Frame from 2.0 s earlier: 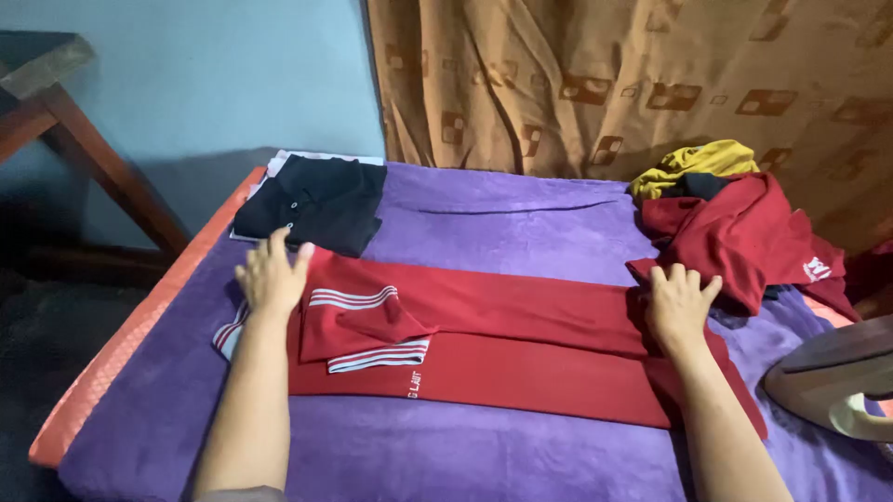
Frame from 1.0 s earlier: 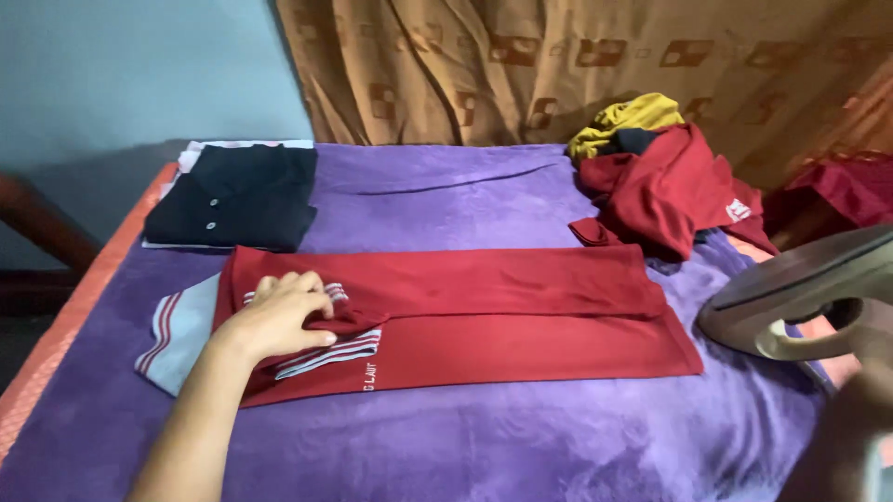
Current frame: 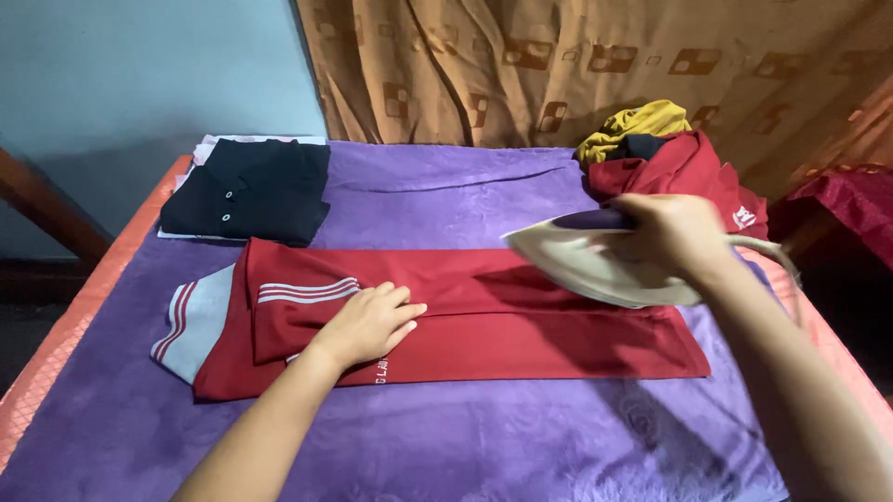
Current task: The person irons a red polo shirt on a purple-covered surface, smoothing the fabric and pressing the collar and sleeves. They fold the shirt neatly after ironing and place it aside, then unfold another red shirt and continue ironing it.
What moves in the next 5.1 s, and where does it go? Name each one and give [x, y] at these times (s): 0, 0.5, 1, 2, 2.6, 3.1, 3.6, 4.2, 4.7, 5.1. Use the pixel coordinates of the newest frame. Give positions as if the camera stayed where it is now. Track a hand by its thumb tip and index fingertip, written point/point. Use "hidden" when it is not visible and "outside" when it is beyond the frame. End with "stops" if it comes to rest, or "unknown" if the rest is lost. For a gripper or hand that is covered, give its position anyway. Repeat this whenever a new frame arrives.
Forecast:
cream and purple clothes iron: [607, 261] [494, 261] [489, 260] [447, 259] [472, 257] [600, 264] [520, 261] [378, 258] [336, 255] [453, 258]
left hand: [414, 328]/[415, 317] [419, 330]/[409, 324] [274, 257]/[255, 260] [288, 276]/[264, 246] [283, 278]/[254, 247] [280, 282]/[254, 251] [282, 283]/[258, 251] [268, 269]/[270, 254] [260, 278]/[244, 260] [265, 279]/[269, 272]
right hand: [615, 244]/[615, 205] [492, 246]/[486, 219] [486, 242]/[484, 216] [440, 244]/[442, 220] [467, 244]/[467, 220] [600, 248]/[592, 220] [511, 243]/[509, 218] [373, 241]/[377, 215] [324, 237]/[321, 208] [454, 239]/[447, 216]

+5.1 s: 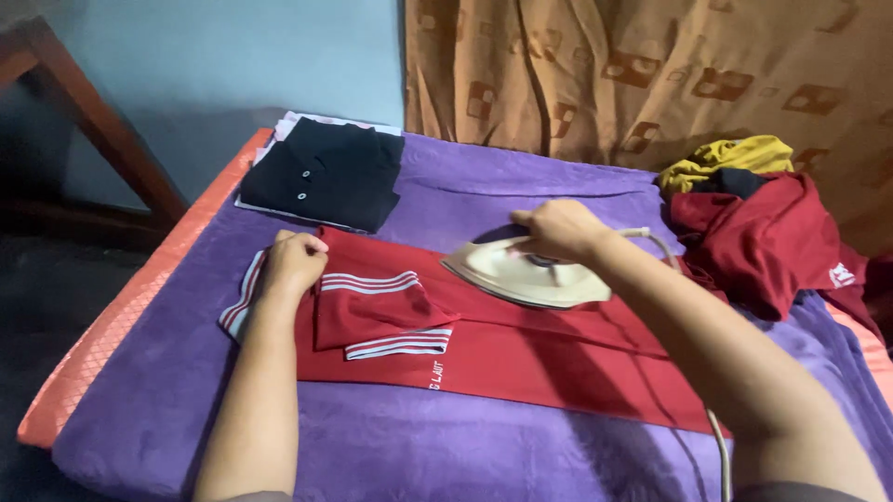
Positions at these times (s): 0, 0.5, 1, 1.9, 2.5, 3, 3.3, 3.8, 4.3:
cream and purple clothes iron: [530, 271] [681, 305] [488, 267] [651, 299] [437, 248] [632, 294] [804, 335] outside outside
left hand: [320, 254]/[324, 248] [318, 254]/[322, 248] [323, 251]/[322, 242] [324, 256]/[332, 236] [323, 260]/[323, 250] [319, 260]/[319, 252] [311, 258]/[312, 251] [357, 297]/[366, 270] [368, 301]/[365, 293]
right hand: [519, 248]/[515, 223] [669, 287]/[664, 256] [475, 247]/[474, 222] [637, 277]/[632, 246] [422, 228]/[416, 202] [602, 278]/[621, 252] [791, 308]/[808, 291] [886, 354]/outside unknown

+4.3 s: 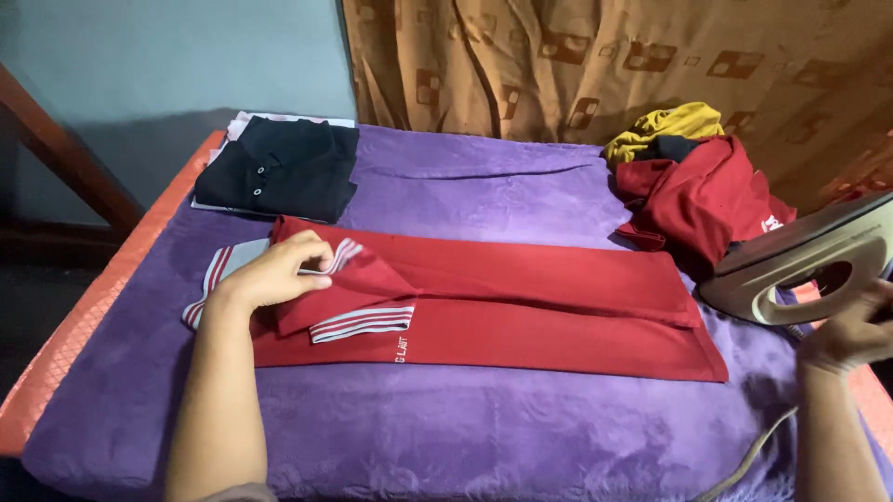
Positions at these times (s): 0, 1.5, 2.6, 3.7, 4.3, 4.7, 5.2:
red polo shirt with pale striped collar: [446, 301] [451, 294] [395, 289] [407, 289] [384, 287] stops
cream and purple clothes iron: [812, 268] [812, 268] [812, 268] [812, 268] [816, 256] [633, 293] [540, 292]
left hand: [325, 283]/[321, 274] [434, 305]/[426, 256] [449, 257]/[436, 230] [405, 275]/[407, 235] [449, 305]/[434, 241] [453, 313]/[432, 252] [453, 318]/[432, 257]

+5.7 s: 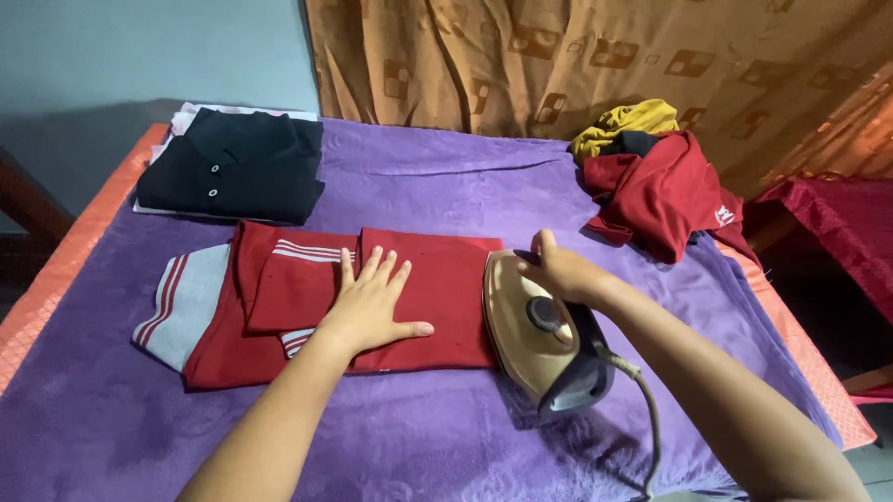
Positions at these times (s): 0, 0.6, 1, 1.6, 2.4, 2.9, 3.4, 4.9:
red polo shirt with pale striped collar: [356, 301] [356, 301] [356, 301] [356, 301] [356, 301] [356, 301] [356, 301] [455, 301]
cream and purple clothes iron: [541, 330] [553, 329] [527, 290] [557, 341] [655, 215] [709, 253] [743, 254] [743, 254]
left hand: [437, 332]/[407, 268] [435, 331]/[408, 267] [435, 332]/[408, 267] [434, 330]/[408, 265] [432, 330]/[407, 264] [432, 329]/[407, 265] [431, 329]/[412, 262] [357, 224]/[397, 227]
right hand: [515, 263]/[535, 252] [524, 263]/[541, 250] [504, 229]/[523, 219] [525, 276]/[543, 265] [655, 226]/[681, 194] [703, 268]/[738, 250] [772, 254]/[801, 268] [516, 200]/[532, 176]

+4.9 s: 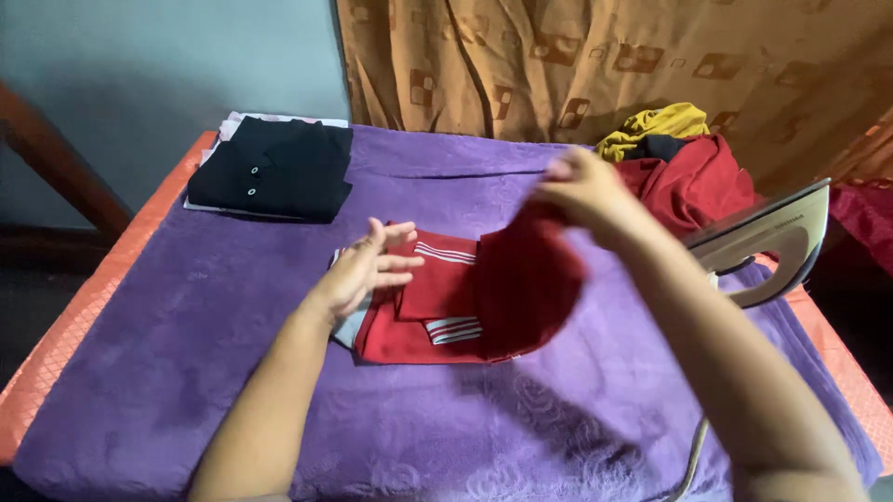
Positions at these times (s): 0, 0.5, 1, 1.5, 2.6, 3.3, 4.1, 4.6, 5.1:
red polo shirt with pale striped collar: [460, 293] [397, 289] [387, 287] stops
cream and purple clothes iron: [754, 251] [754, 251] [754, 251] [754, 251] [541, 274] [490, 290] [493, 279] [501, 339] [491, 275]
left hand: [371, 219]/[410, 224] [356, 261]/[336, 218] [333, 302]/[336, 260] [329, 299]/[322, 261] [438, 351]/[422, 261] [423, 349]/[405, 258] stops
right hand: [526, 200]/[543, 178] [447, 240]/[457, 231] [411, 280]/[424, 250] [412, 284]/[425, 252] [546, 226]/[561, 205] [479, 228]/[500, 221] [488, 220]/[504, 208] [490, 274]/[507, 261] [487, 215]/[502, 207]

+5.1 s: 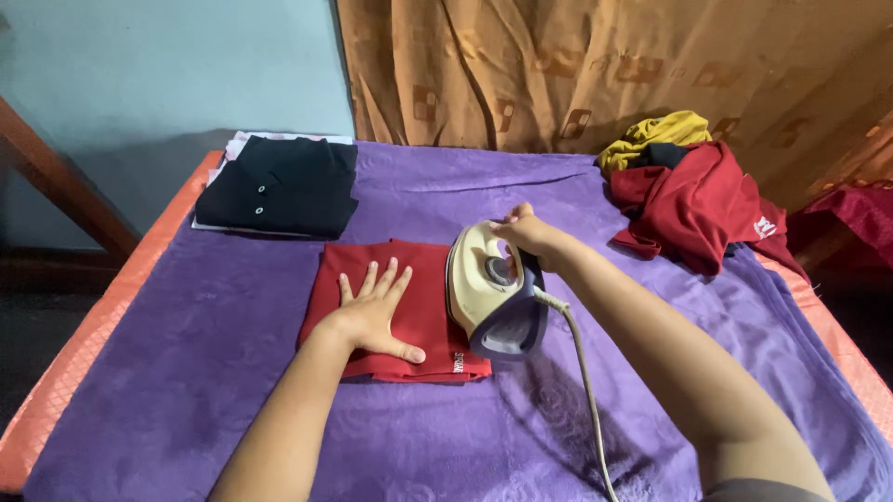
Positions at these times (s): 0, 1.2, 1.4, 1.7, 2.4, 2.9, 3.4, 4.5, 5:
red polo shirt with pale striped collar: [396, 310] [396, 310] [396, 310] [396, 310] [396, 310] [396, 310] [396, 310] [447, 230] [453, 264]
cream and purple clothes iron: [495, 287] [504, 351] [508, 386] [487, 300] [662, 222] [699, 271] [709, 266] stops
left hand: [428, 368]/[408, 273] [424, 369]/[405, 273] [424, 368]/[404, 272] [426, 366]/[406, 271] [423, 363]/[406, 267] [419, 359]/[401, 267] [425, 359]/[407, 270] [378, 249]/[373, 226] [394, 265]/[377, 244]
right hand: [490, 228]/[504, 219] [494, 288]/[510, 275] [488, 321]/[501, 300] [469, 239]/[490, 230] [690, 228]/[701, 206] [710, 283]/[717, 287] [537, 296]/[545, 297] [452, 258]/[430, 239] [803, 281]/[825, 291]

